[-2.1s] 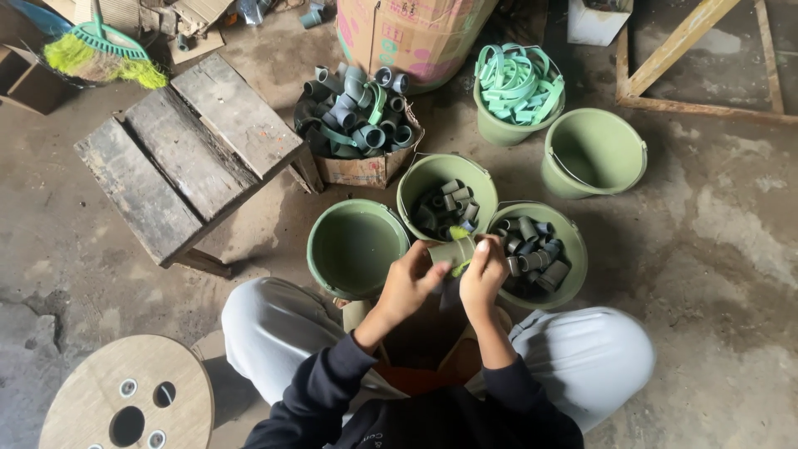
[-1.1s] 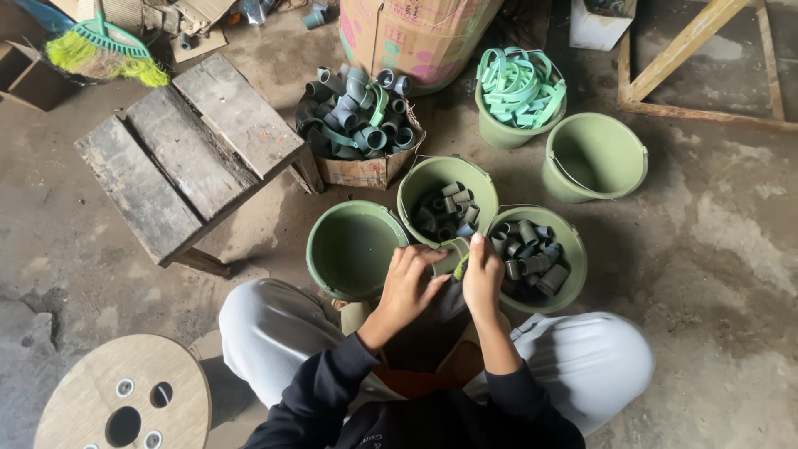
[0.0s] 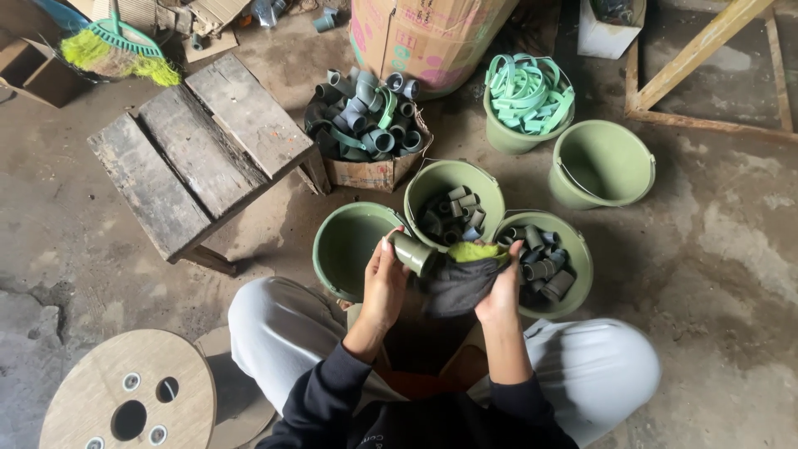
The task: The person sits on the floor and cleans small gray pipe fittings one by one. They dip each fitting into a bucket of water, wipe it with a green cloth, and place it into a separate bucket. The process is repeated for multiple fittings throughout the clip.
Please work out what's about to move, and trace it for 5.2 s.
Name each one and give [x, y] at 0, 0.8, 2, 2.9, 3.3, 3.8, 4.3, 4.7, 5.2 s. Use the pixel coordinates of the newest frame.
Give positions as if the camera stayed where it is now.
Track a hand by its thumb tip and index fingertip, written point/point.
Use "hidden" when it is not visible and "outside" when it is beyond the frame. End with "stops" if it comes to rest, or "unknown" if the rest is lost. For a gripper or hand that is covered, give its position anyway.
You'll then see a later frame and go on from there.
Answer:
gray pipe fitting: [414, 254] [415, 247] [433, 262] [424, 266] [420, 259] [425, 274] [427, 269] [432, 270] [420, 282]
green and dark gray cloth: [466, 274] [430, 264] [443, 287] [445, 271] [434, 282] [448, 272] [453, 261] [452, 264] [450, 286]
left hand: [388, 242]/[402, 228] [402, 235]/[419, 223] [414, 232]/[428, 226] [409, 262]/[433, 257] [392, 240]/[409, 229] [369, 268]/[413, 253] [381, 270]/[432, 240] [376, 253]/[441, 236] [371, 254]/[439, 247]
right hand: [516, 235]/[486, 243] [421, 296]/[412, 283] [457, 254]/[443, 242] [437, 265]/[445, 260] [428, 280]/[439, 268] [437, 261]/[438, 258] [449, 252]/[452, 253] [454, 249]/[445, 234] [471, 255]/[461, 250]

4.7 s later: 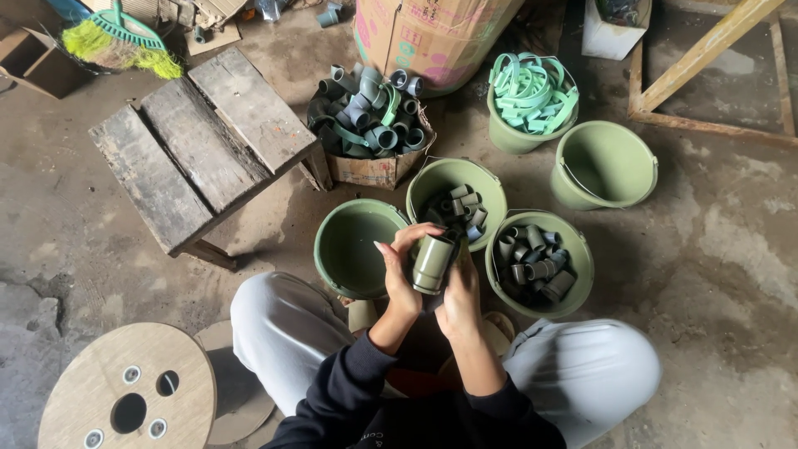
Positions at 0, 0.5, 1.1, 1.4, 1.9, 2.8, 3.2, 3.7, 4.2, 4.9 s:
gray pipe fitting: [431, 264] [419, 276] [404, 276] [402, 284] [430, 263] [443, 259] [449, 274] [452, 268] [449, 269] [452, 261]
green and dark gray cloth: [451, 259] [449, 281] [426, 270] [425, 272] [453, 258] [467, 255] [468, 268] [472, 256] stops
left hand: [375, 246]/[440, 231] [370, 247]/[438, 242] [346, 248]/[416, 250] [338, 269]/[416, 264] [401, 244]/[413, 259] [440, 273]/[432, 244] [446, 299]/[444, 254] [424, 260]/[432, 257] [443, 292]/[450, 266] [446, 285]/[434, 253]
right hand: [454, 244]/[444, 229] [470, 251]/[460, 246] [405, 289]/[455, 227] [403, 296]/[442, 234] [426, 275]/[472, 235] [442, 272]/[488, 238] [472, 258]/[491, 232] [454, 281]/[500, 243] [456, 271]/[483, 241] [451, 271]/[485, 240]

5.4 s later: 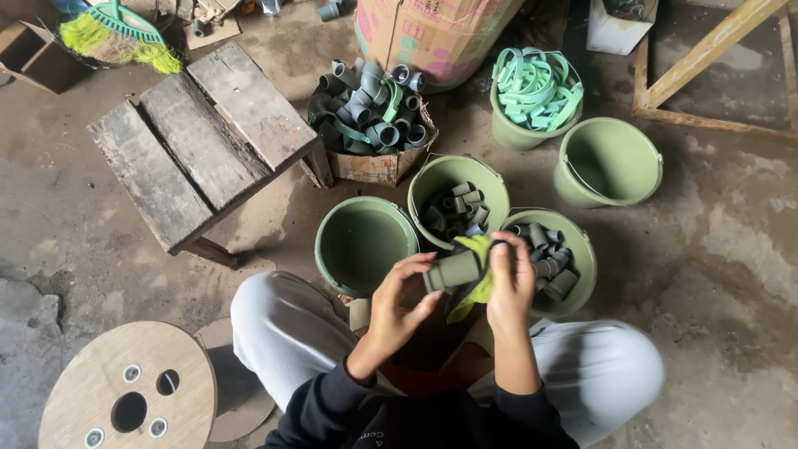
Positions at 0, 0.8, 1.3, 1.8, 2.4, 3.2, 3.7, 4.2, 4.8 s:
gray pipe fitting: [453, 271] [441, 244] [440, 256] [435, 255] [428, 267] [417, 256] [433, 261] [426, 269] [436, 270]
green and dark gray cloth: [473, 273] [444, 261] [458, 252] [469, 264] [469, 277] [440, 299] [458, 294] [437, 297] [436, 310]
left hand: [440, 291]/[428, 266] [419, 263]/[421, 241] [451, 281]/[428, 235] [430, 268]/[410, 237] [414, 267]/[404, 255] [394, 252]/[398, 251] [422, 267]/[420, 266] [431, 278]/[423, 264] [443, 273]/[434, 270]
right hand: [500, 246]/[497, 237] [444, 277]/[456, 247] [441, 275]/[466, 241] [443, 281]/[501, 243] [460, 268]/[466, 255] [427, 295]/[432, 270] [444, 277]/[454, 277] [430, 291]/[444, 283] [430, 285]/[466, 255]

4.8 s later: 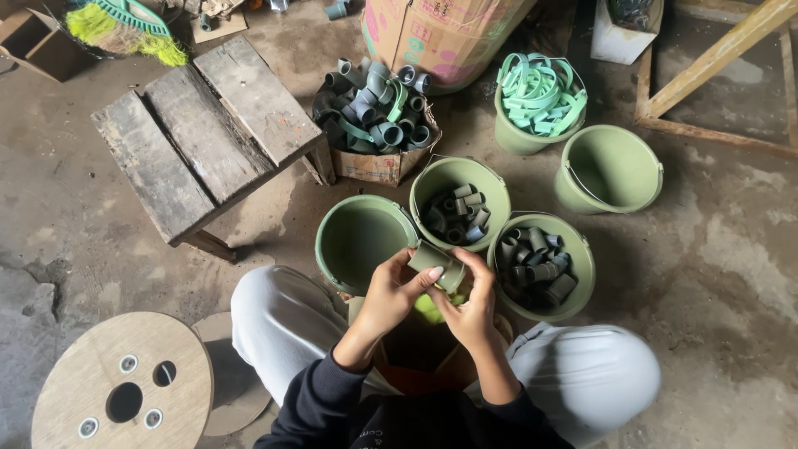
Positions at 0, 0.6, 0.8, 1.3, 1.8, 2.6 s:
gray pipe fitting: [436, 266] [446, 286] [455, 283] [445, 301] [436, 299] [400, 271]
green and dark gray cloth: [435, 306] [393, 246] [432, 275] [442, 323] [444, 330] [420, 290]
left hand: [443, 269]/[435, 266] [315, 184]/[325, 173] [414, 258]/[410, 243] [420, 299]/[418, 283] [406, 288]/[405, 282] [361, 260]/[360, 256]
right hand: [430, 281]/[467, 251] [436, 295]/[455, 274] [446, 294]/[463, 273] [461, 309]/[478, 278] [453, 314]/[480, 281] [403, 303]/[438, 245]

